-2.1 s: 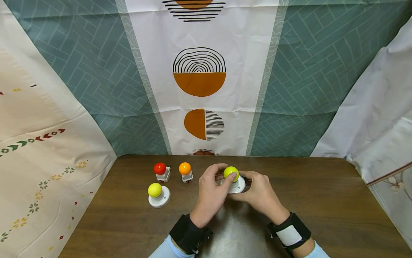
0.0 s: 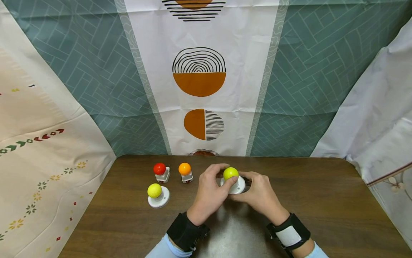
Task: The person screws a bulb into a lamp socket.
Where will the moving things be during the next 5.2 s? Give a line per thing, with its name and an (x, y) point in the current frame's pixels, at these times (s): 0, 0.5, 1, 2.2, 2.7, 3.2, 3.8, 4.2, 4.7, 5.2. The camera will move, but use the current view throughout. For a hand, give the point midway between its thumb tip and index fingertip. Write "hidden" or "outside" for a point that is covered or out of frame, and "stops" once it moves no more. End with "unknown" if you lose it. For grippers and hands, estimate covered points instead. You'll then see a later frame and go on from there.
yellow-green light bulb: (231, 175) (233, 177) (233, 176) (238, 171) (236, 173) (234, 181) (224, 188) (196, 183) (188, 185) (187, 187)
round white lamp socket: (234, 186) (235, 187) (235, 186) (239, 182) (236, 184) (234, 191) (225, 195) (198, 191) (190, 193) (189, 194)
left hand: (232, 173) (234, 174) (234, 175) (225, 176) (230, 184) (231, 190) (223, 195) (198, 192) (189, 196) (188, 197)
right hand: (231, 185) (232, 187) (233, 187) (237, 182) (234, 185) (230, 193) (230, 194) (238, 186) stops

